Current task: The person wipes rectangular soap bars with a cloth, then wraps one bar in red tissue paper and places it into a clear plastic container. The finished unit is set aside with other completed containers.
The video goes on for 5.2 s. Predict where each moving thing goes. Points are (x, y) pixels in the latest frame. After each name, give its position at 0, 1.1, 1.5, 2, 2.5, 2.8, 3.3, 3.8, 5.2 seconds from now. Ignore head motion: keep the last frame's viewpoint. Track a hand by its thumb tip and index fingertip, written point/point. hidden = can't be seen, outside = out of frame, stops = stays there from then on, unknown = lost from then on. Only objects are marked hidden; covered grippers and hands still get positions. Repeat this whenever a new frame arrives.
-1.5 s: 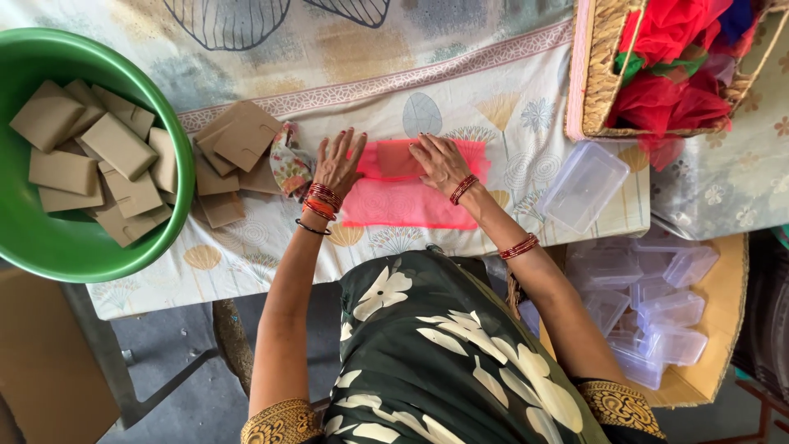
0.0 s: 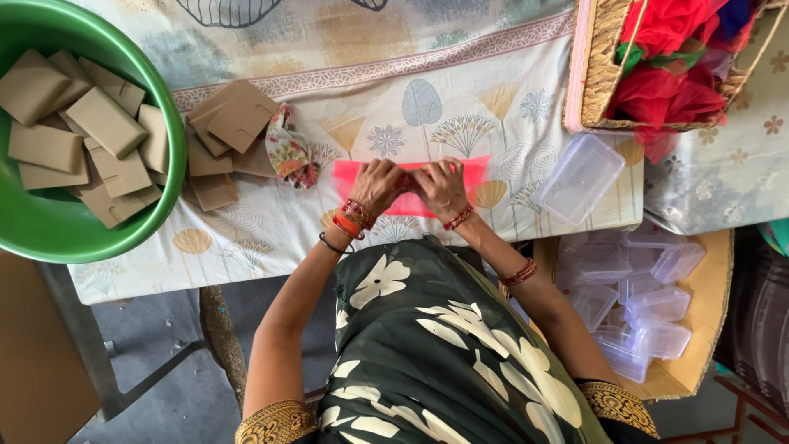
left hand: (407, 184)/(401, 173) (396, 202)/(392, 174) (386, 175)/(391, 167) (370, 185)/(380, 166) (374, 180)/(371, 179) (371, 182)/(365, 177) (402, 183)/(391, 172) (404, 185)/(396, 176) (414, 212)/(410, 159)
right hand: (409, 186)/(412, 170) (427, 203)/(421, 176) (428, 167)/(422, 164) (442, 188)/(433, 164) (443, 171)/(447, 165) (448, 169)/(447, 165) (415, 190)/(408, 177) (405, 188)/(404, 182) (432, 166)/(437, 150)

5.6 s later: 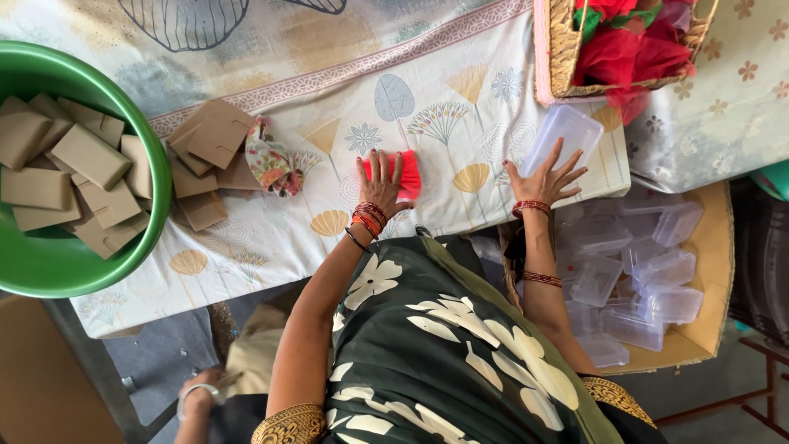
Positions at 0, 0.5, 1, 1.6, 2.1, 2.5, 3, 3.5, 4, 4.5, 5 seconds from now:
soap bar in red tissue paper: (392, 175) (394, 161) (329, 185) (331, 194) (324, 187) (321, 184) (329, 187) (407, 188) (413, 164) (412, 167) (407, 172)
clear plastic lidded container: (562, 144) (492, 159) (425, 148) (425, 140) (423, 136) (413, 141) (416, 137) (407, 149) (407, 165) stops
left hand: (415, 207)/(399, 153) (403, 179)/(381, 144) (313, 179)/(334, 170) (332, 203)/(330, 187) (327, 194)/(320, 181) (328, 190)/(317, 172) (336, 197)/(323, 175) (394, 199)/(401, 161) (409, 163)/(420, 152) (412, 167)/(411, 148) (427, 189)/(425, 157)
right hand: (510, 164)/(567, 135) (473, 190)/(504, 158) (437, 186)/(430, 165) (446, 127)/(450, 109) (430, 193)/(428, 188) (440, 172)/(442, 158) (443, 163)/(446, 161) (444, 141)/(446, 136) (444, 141)/(446, 136) (444, 151)/(447, 147) (441, 159)/(445, 155)

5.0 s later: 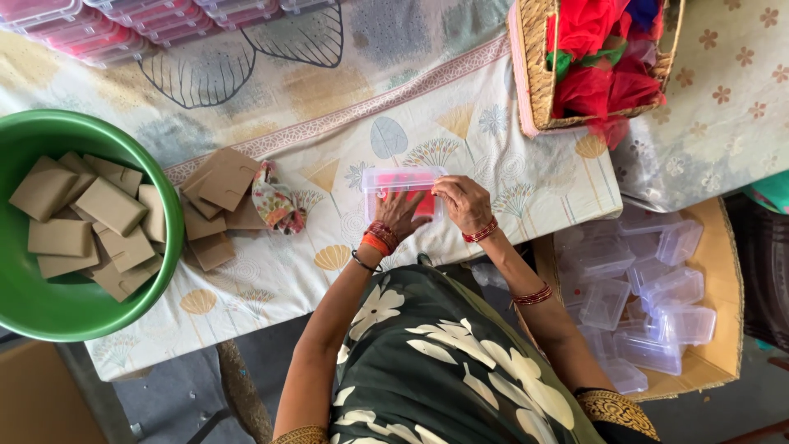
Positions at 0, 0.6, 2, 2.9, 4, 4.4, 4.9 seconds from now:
soap bar in red tissue paper: (406, 202) (408, 205) (399, 197) (448, 69) outside stops
clear plastic lidded container: (403, 196) (403, 196) (400, 196) (447, 68) outside stops
floral wiping cloth: (277, 201) (277, 201) (277, 201) (277, 201) (277, 201) (324, 169) (474, 229)
tan rectangular soap bar: (228, 180) (228, 180) (228, 180) (228, 180) (228, 180) (228, 180) (261, 142)
left hand: (426, 218)/(423, 188) (416, 202)/(419, 187) (360, 219)/(351, 202) (400, 188)/(391, 169) (317, 221)/(311, 211) (304, 235)/(302, 226) (300, 151)/(275, 122)
right hand: (434, 189)/(437, 185) (433, 193)/(438, 188) (426, 216)/(438, 193) (483, 85)/(491, 74) (306, 189)/(285, 170) (338, 169)/(335, 156) (492, 223)/(488, 210)

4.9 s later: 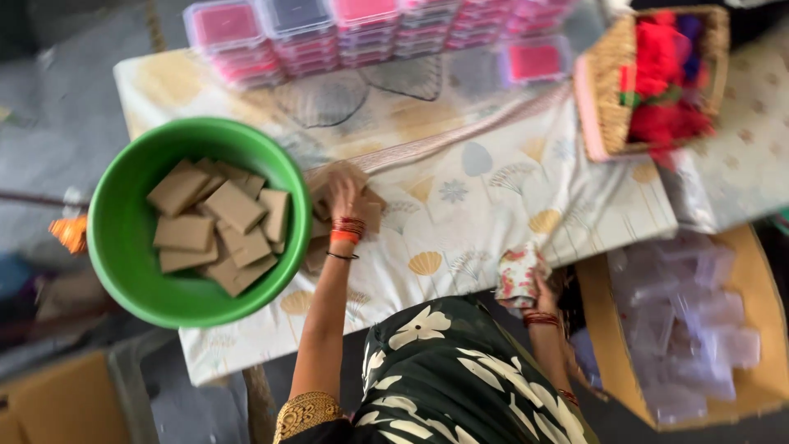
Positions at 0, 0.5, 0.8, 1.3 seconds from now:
floral wiping cloth: (520, 275) (496, 234) (447, 207) (482, 192)
tan rectangular soap bar: (346, 185) (371, 189) (442, 231) (496, 220)
left hand: (365, 200)/(349, 175) (381, 195)/(362, 182) (419, 207)/(442, 204) (455, 208)/(452, 189)
right hand: (537, 269)/(530, 259) (509, 236)/(514, 224) (455, 230)/(452, 207) (496, 207)/(481, 177)

